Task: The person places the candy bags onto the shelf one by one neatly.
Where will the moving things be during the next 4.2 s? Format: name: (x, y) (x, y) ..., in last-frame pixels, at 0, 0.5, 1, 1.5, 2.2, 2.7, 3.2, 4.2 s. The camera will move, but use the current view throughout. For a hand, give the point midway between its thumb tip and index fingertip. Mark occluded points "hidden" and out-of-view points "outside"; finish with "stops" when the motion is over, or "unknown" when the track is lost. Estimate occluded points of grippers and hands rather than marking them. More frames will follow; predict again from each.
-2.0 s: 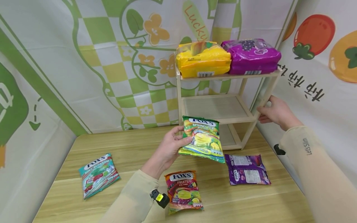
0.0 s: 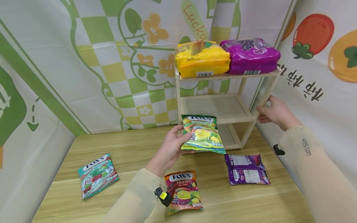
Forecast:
green and yellow Fox's candy bags: (201, 133) (202, 131) (202, 129) (202, 128) (201, 127) (200, 126) (200, 125) (200, 122)
left hand: (184, 129) (184, 127) (183, 126) (189, 129) (193, 134) (192, 135) (193, 134) (194, 131)

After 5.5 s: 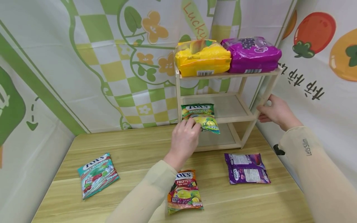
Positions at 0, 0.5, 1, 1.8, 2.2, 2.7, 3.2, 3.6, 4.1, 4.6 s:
green and yellow Fox's candy bags: (199, 118) (199, 116) (198, 114) (198, 111) (198, 111) (198, 110) stops
left hand: (195, 126) (193, 124) (192, 122) stops

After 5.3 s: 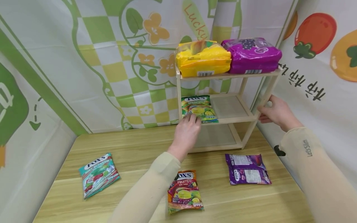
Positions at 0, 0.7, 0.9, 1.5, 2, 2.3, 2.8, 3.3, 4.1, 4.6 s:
left hand: (191, 120) (189, 123) (189, 123) (186, 125) (184, 127) (182, 128) (171, 130) (155, 135) (124, 143) (106, 150)

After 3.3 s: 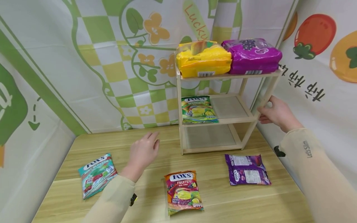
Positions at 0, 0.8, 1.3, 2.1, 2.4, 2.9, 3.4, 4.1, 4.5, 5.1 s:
left hand: (155, 136) (124, 143) (106, 150) (96, 162) (94, 167) (91, 170) (91, 168) (86, 169) (85, 174) (87, 172)

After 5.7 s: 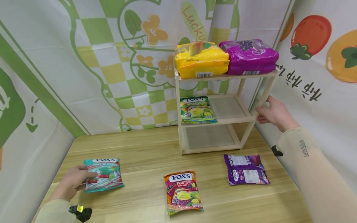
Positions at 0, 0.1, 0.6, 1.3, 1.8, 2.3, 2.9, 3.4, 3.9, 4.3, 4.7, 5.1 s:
teal Fox's mint candy bags: (103, 175) (104, 175) (105, 173) (108, 170) (112, 166) (115, 164) (119, 163) (123, 161) (126, 161) (129, 160) (133, 160) (136, 161)
left hand: (90, 168) (90, 168) (93, 166) (96, 162) (99, 158) (102, 156) (107, 154) (112, 153) (116, 153) (119, 152) (123, 152) (126, 152)

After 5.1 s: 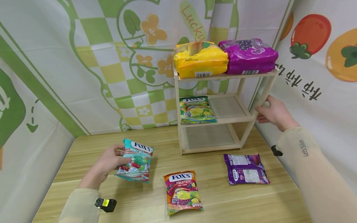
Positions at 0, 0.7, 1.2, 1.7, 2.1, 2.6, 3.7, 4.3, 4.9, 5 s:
teal Fox's mint candy bags: (136, 160) (142, 161) (146, 161) (150, 160) (154, 160) (159, 160) (173, 162) (178, 163) (184, 162) (185, 162)
left hand: (126, 152) (133, 152) (136, 151) (140, 151) (144, 151) (150, 151) (163, 152) (168, 153) (173, 152) (175, 152)

